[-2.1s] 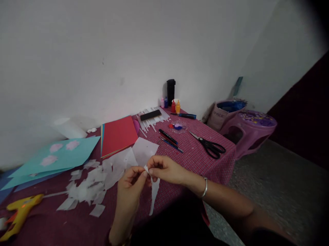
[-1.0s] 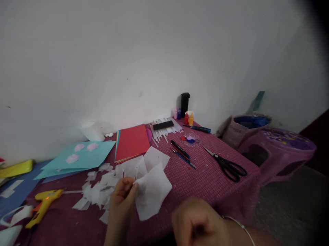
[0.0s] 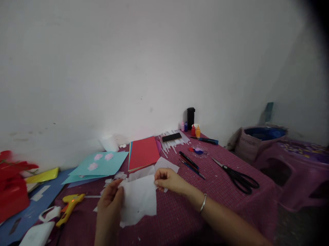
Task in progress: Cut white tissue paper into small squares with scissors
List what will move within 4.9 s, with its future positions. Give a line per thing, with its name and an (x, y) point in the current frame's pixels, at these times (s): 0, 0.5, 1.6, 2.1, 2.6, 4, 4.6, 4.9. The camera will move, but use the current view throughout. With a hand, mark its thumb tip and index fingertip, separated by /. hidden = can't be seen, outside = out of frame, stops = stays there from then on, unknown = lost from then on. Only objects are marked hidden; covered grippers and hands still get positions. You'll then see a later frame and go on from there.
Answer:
white tissue sheet with ragged edge and hole: (139, 200) (141, 197) (154, 188) (152, 187) (154, 190) (156, 184) (162, 184) (166, 180)
left hand: (126, 186)/(122, 180) (136, 173)/(134, 171) (154, 174)/(154, 178) (154, 173)/(154, 180) (154, 177)/(153, 181) (152, 177)/(152, 181) (160, 182)/(161, 188) (163, 184)/(163, 190)
right hand: (153, 184)/(157, 181) (151, 187)/(151, 183) (158, 178)/(157, 174) (160, 181)/(157, 176) (156, 185)/(152, 177) (159, 170)/(163, 171) (158, 178)/(157, 171) (164, 167)/(166, 168)

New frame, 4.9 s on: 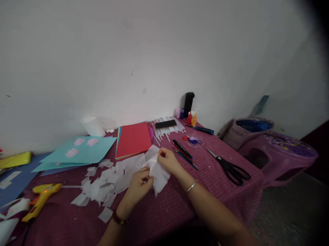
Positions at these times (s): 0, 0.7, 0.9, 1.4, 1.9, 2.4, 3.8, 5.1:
white tissue sheet with ragged edge and hole: (157, 172) (153, 175) (153, 175) (157, 176) (153, 179) (149, 173) (150, 179) (150, 174)
left hand: (154, 176)/(153, 183) (143, 166)/(142, 173) (143, 166)/(143, 173) (152, 171)/(151, 171) (143, 169)/(145, 172) (142, 164)/(145, 166) unknown
right hand: (156, 157)/(158, 158) (155, 158)/(157, 160) (155, 159)/(155, 158) (154, 162)/(153, 163) (152, 168)/(149, 168) (153, 161)/(152, 161) (147, 170)/(146, 171) (152, 159)/(151, 163)

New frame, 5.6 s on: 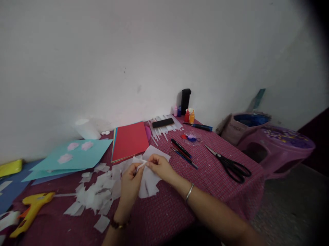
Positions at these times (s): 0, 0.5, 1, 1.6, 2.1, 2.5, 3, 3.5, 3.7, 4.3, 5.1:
white tissue sheet with ragged edge and hole: (148, 180) (148, 182) (150, 181) (150, 176) (151, 179) (150, 177) (150, 176) (146, 172) (145, 173) (151, 177) (149, 182)
left hand: (144, 167)/(145, 168) (141, 169)/(141, 171) (138, 171)/(139, 179) (139, 171)/(136, 166) (149, 175)/(150, 171) (144, 172)/(149, 169) (137, 168)/(143, 169) (129, 166)/(132, 167) (127, 166)/(123, 165) (142, 167)/(143, 166) (147, 172)/(146, 170)
right hand: (146, 165)/(149, 166) (146, 169)/(147, 171) (150, 166)/(148, 163) (150, 160)/(151, 162) (149, 161)/(150, 163) (149, 161)/(151, 163) (150, 160)/(153, 163) (154, 154)/(157, 159) (154, 155)/(157, 160) (148, 163)/(149, 168) (148, 172)/(146, 171)

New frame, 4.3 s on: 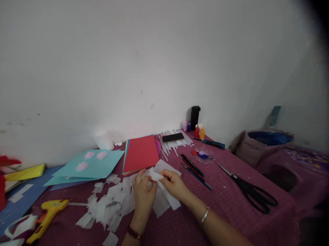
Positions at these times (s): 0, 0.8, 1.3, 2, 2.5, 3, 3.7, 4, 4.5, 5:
white tissue sheet with ragged edge and hole: (162, 193) (161, 198) (160, 196) (155, 186) (162, 188) (153, 190) (151, 190) (154, 189) outside (155, 238)
square white tissue sheet: hidden hidden hidden hidden hidden (167, 192) (176, 192) (176, 195) (171, 196) (174, 192)
left hand: (153, 181)/(154, 180) (158, 187)/(156, 185) (153, 188)/(153, 190) (146, 182)/(145, 186) (154, 187)/(157, 185) unknown
right hand: (160, 177)/(161, 183) (159, 188)/(157, 186) (162, 181)/(159, 183) (169, 175)/(161, 168) (162, 175)/(164, 178) (165, 171)/(165, 174) (157, 184)/(157, 180) (164, 174)/(167, 173) (162, 195)/(164, 194) (175, 186)/(173, 180)

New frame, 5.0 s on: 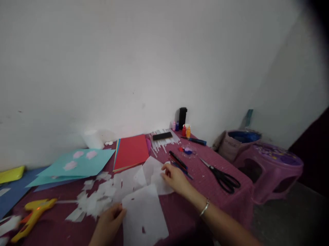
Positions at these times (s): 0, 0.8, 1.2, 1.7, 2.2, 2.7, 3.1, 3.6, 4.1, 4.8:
white tissue sheet with ragged edge and hole: (144, 217) outside outside outside outside outside outside outside outside (143, 233)
square white tissue sheet: (162, 180) (163, 176) (144, 199) (140, 180) (151, 200) (146, 187) (141, 219) (145, 220) (164, 192) (183, 195)
left hand: (128, 206)/(122, 214) (149, 171)/(151, 155) (135, 178)/(135, 176) (127, 173)/(127, 173) (129, 204)/(129, 175) (142, 176)/(144, 168) (133, 203)/(132, 203) (134, 207)/(131, 211) (122, 202)/(120, 207) (125, 235)/(124, 244)
right hand: (162, 175)/(161, 171) (162, 172)/(154, 161) (162, 183)/(158, 177) (152, 166)/(152, 163) (145, 180)/(148, 180) (159, 177)/(160, 172) (154, 192)/(153, 190) (155, 195)/(156, 196) (175, 172)/(174, 174) (151, 193)/(153, 188)

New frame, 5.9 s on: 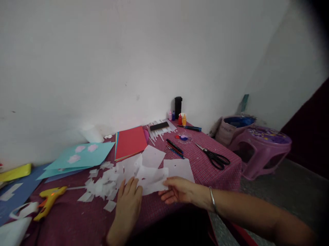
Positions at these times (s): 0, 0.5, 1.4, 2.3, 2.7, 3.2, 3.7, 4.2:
white tissue sheet with ragged edge and hole: (152, 180) (147, 199) (147, 197) (147, 198) (147, 197) (145, 198) (149, 195) (152, 193)
left hand: (139, 191)/(143, 190) (136, 223)/(142, 222) (134, 215)/(132, 223) (134, 215)/(131, 224) (132, 214)/(131, 221) (162, 223)/(166, 206) (159, 205)/(163, 199) (154, 205)/(158, 192)
right hand: (162, 182)/(159, 185) (174, 224)/(160, 204) (163, 200)/(167, 201) (165, 200)/(169, 200) (166, 199)/(169, 199) (167, 199)/(166, 194) (213, 158)/(211, 153) (219, 160)/(210, 149)

